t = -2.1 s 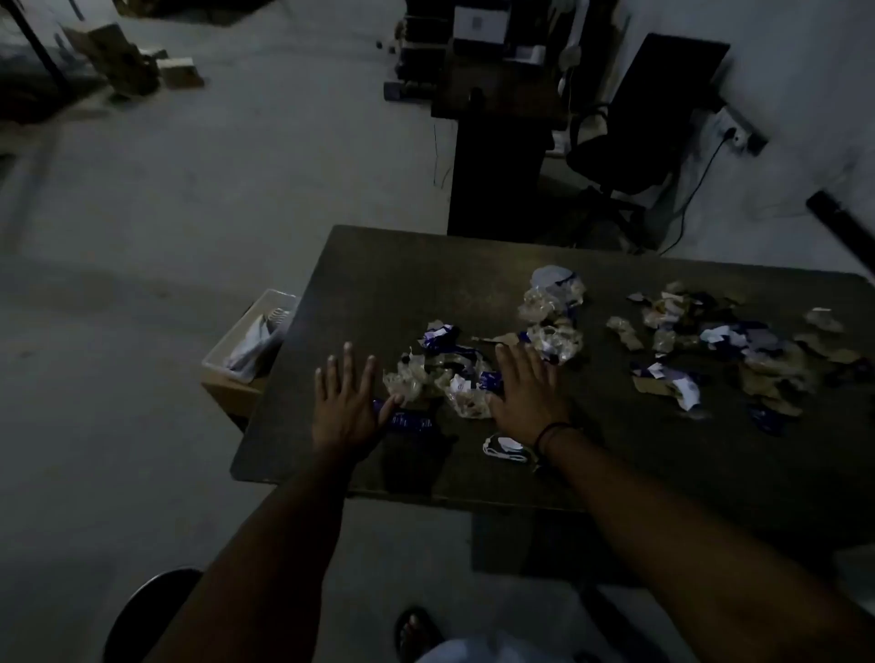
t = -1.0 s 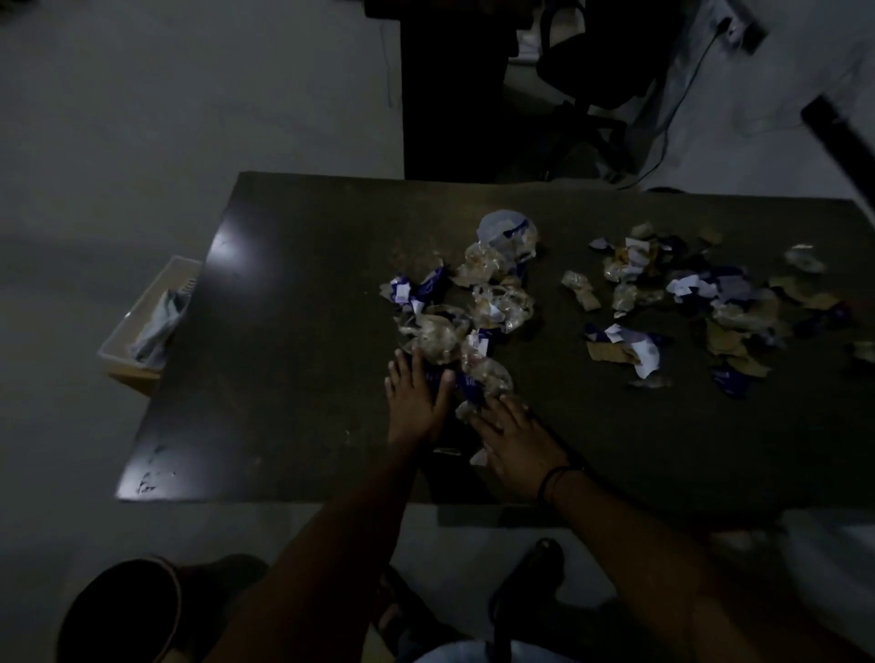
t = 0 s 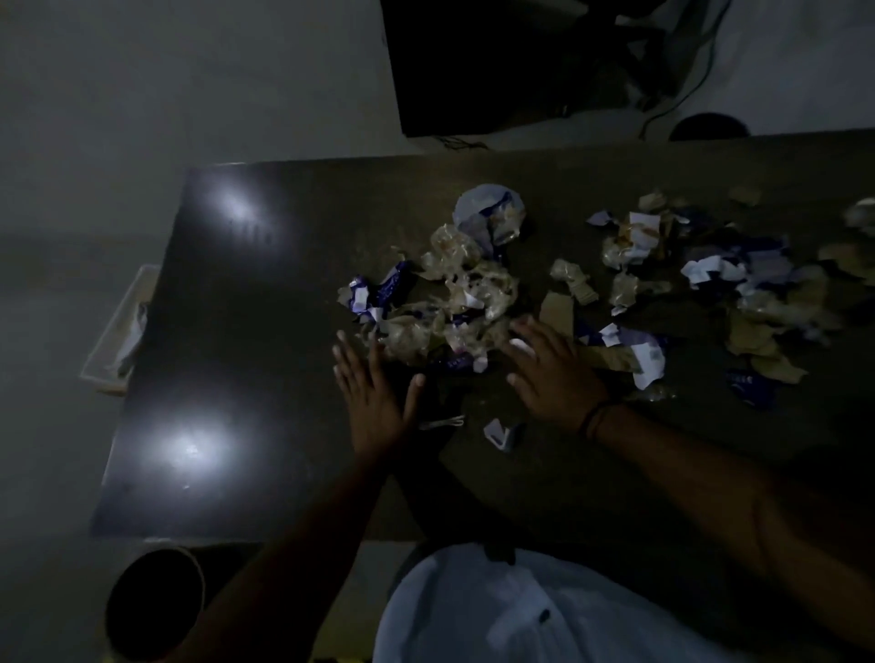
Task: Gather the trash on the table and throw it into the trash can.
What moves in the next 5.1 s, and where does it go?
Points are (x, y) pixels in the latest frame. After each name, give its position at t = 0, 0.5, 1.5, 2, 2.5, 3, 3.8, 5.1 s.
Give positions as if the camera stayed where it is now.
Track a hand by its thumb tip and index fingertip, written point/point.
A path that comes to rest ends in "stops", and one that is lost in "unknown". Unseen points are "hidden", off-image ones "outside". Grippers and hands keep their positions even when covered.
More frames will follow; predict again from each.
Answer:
bunch of crumpled clear plastic and wrappers: (437, 332) (446, 319) (499, 349) (497, 345) (545, 335) (571, 314) (578, 298) (532, 321)
bunch of purple wrappers, tape and paper scraps: (677, 260) (677, 260) (677, 260) (677, 260) (677, 260) (682, 258) (633, 268) (577, 278)
left hand: (415, 371)/(365, 333) (409, 338)/(389, 302) (487, 409)/(463, 314) (473, 281)/(446, 248) (553, 286)/(529, 240) (728, 334)/(702, 267) (684, 331)/(653, 283) (631, 330)/(607, 295)
right hand: (507, 386)/(499, 352) (501, 323)/(500, 316) (530, 336)/(546, 302) (504, 353)/(521, 313) (606, 333)/(618, 303) (805, 329)/(810, 304) (832, 267)/(842, 254) (794, 254)/(801, 232)

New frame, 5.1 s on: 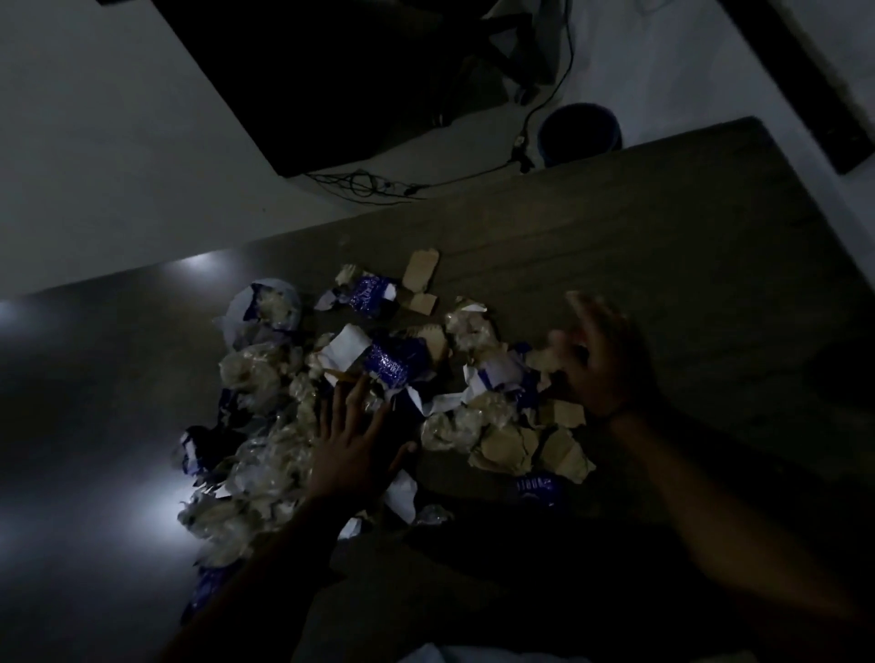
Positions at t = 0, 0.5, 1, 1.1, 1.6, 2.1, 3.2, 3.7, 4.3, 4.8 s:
bunch of crumpled clear plastic and wrappers: (267, 472) (236, 493) (260, 499) (248, 499) (251, 514) (297, 480) (226, 501) (235, 512) (215, 536) (199, 522)
bunch of purple wrappers, tape and paper scraps: (383, 362) (361, 347) (332, 355) (322, 355) (329, 342) (317, 344) (254, 395) (264, 381) (238, 400) (229, 380)
left hand: (408, 441)/(388, 397) (365, 445)/(351, 407) (250, 498)/(240, 461) (242, 508)/(227, 463) (280, 422)/(255, 362) (303, 431)/(281, 383) (170, 478)/(189, 466) (161, 513)/(161, 473) (175, 574)/(153, 535) (131, 528)/(105, 500)
right hand: (554, 334)/(571, 297) (419, 433)/(450, 391) (353, 491)/(398, 443) (322, 485)/(368, 439) (415, 347)/(455, 315) (409, 301)/(443, 276) (194, 381)/(219, 380) (304, 381)/(331, 353) (355, 520)/(400, 469) (383, 442)/(433, 408)

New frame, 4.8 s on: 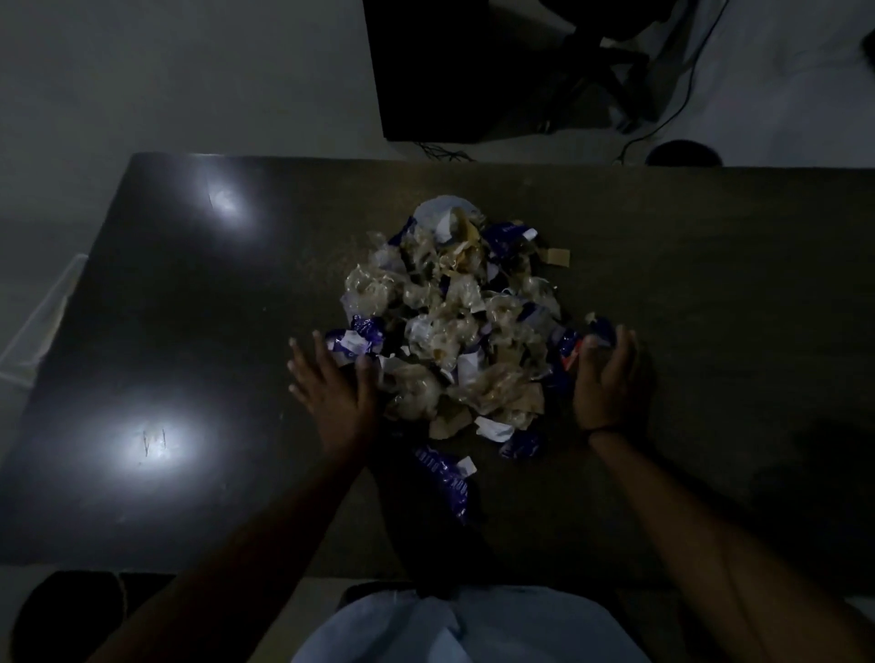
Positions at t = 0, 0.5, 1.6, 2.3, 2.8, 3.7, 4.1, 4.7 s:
bunch of crumpled clear plastic and wrappers: (451, 355) (453, 351) (440, 365) (438, 405) (442, 430) (437, 424) (431, 418) (430, 394)
bunch of purple wrappers, tape and paper scraps: (451, 260) (450, 257) (430, 271) (441, 299) stops
left hand: (358, 358)/(320, 335) (369, 312)/(362, 293) (397, 214)/(404, 214) (415, 450)/(384, 352) (428, 540)/(399, 415) (423, 503)/(401, 393) (403, 479)/(373, 366) (421, 439)/(415, 348)
right hand: (593, 340)/(621, 330) (545, 284)/(562, 278) (446, 238)/(447, 234) (493, 379)/(519, 322) (484, 550)/(491, 445) (456, 505)/(483, 407) (479, 441)/(525, 362) (436, 447)/(441, 353)

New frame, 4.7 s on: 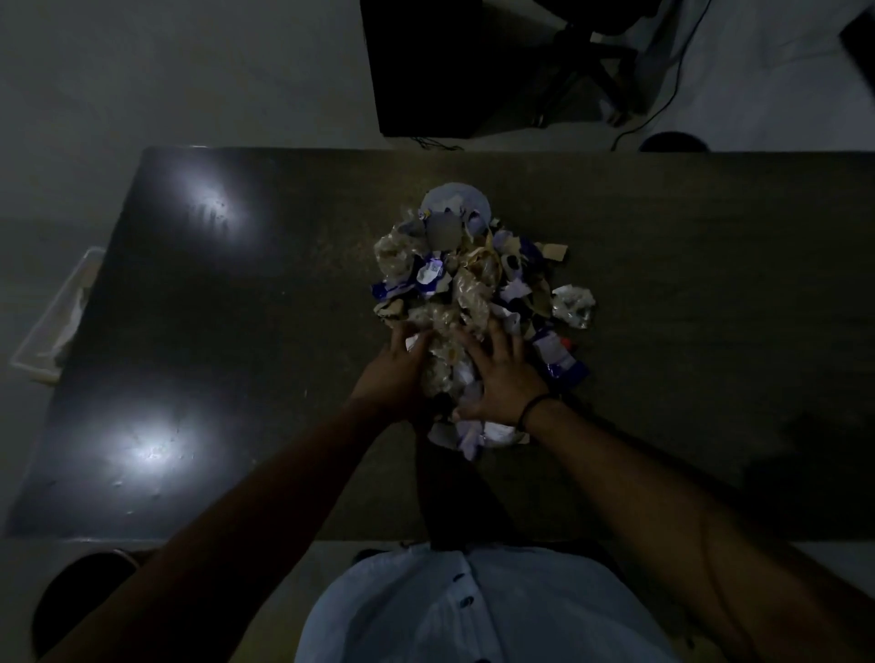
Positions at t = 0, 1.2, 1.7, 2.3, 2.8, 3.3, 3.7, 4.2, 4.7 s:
bunch of crumpled clear plastic and wrappers: (448, 366) (441, 379) (362, 377) (14, 529) outside outside (42, 630) (80, 615) (83, 615)
left hand: (441, 409)/(433, 324) (437, 403)/(436, 361) (373, 425)/(345, 374) (64, 577)/(10, 540) outside outside (47, 635)/(47, 633) (76, 618)/(58, 629) (68, 633)/(55, 634)
right hand: (455, 416)/(457, 328) (473, 423)/(452, 383) (407, 404)/(380, 375) (52, 577)/(58, 526) outside outside (58, 623)/(47, 616) (75, 617)/(68, 603) (84, 603)/(81, 607)

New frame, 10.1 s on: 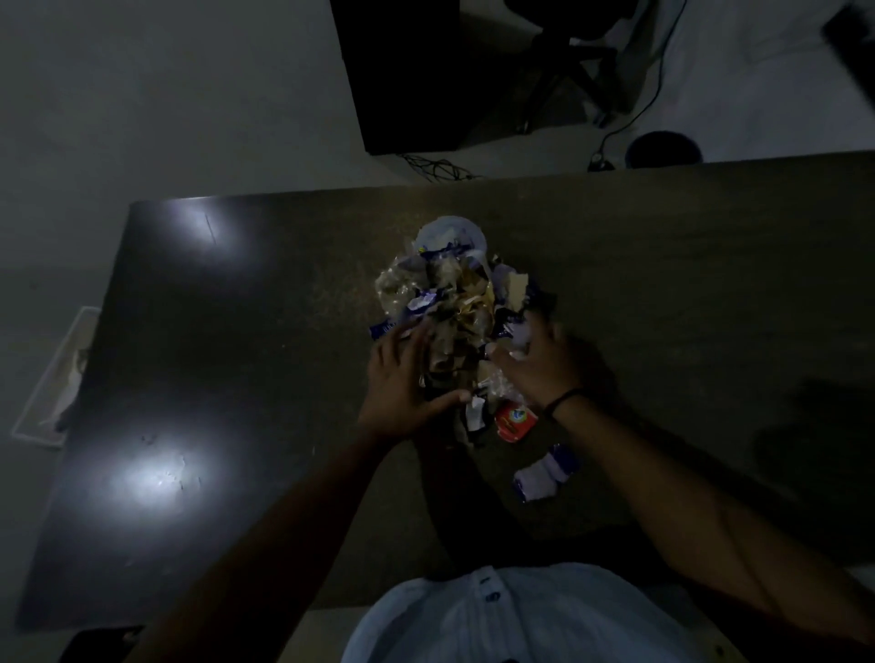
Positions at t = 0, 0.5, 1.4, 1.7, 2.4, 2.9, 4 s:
bunch of purple wrappers, tape and paper scraps: (454, 312) (449, 303) (443, 293) (429, 285) (267, 378) (78, 513) outside
left hand: (470, 395)/(428, 317) (432, 343)/(410, 254) (442, 316)/(435, 296) (417, 318)/(412, 295) (275, 443)/(252, 425) (72, 595)/(27, 569) outside
right hand: (488, 347)/(525, 309) (467, 352)/(479, 264) (460, 308)/(436, 279) (440, 316)/(413, 283) (285, 418)/(241, 390) (64, 568)/outside outside

